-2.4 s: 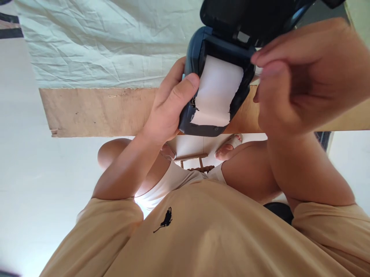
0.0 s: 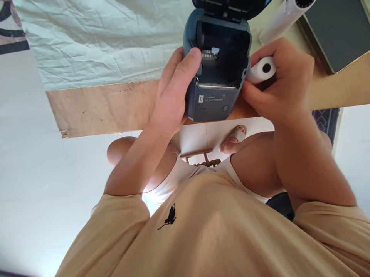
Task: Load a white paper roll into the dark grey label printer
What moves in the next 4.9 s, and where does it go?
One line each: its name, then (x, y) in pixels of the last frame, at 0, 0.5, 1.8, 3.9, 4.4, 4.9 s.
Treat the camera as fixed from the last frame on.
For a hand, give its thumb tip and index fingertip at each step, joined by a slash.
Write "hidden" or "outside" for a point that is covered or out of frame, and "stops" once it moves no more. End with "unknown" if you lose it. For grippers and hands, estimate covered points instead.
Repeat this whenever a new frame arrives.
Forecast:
dark grey label printer: (217, 68) (218, 73) (214, 75) (217, 65) (215, 80) (221, 85)
white paper roll: (262, 70) (265, 65) (238, 54) hidden hidden hidden
left hand: (207, 10)/(202, 67) (199, 11)/(205, 73) (177, 44)/(209, 68) (231, 69)/(214, 53) (213, 71)/(215, 54) (217, 62)/(208, 59)
right hand: (237, 83)/(245, 69) (249, 85)/(254, 55) (231, 62)/(229, 38) unknown

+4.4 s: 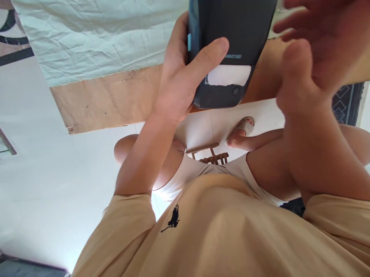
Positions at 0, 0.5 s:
dark grey label printer: (225, 50) (231, 60)
left hand: (223, 39)/(225, 13) (226, 30)/(216, 29)
right hand: (298, 55)/(294, 17) (280, 131)/(283, 125)

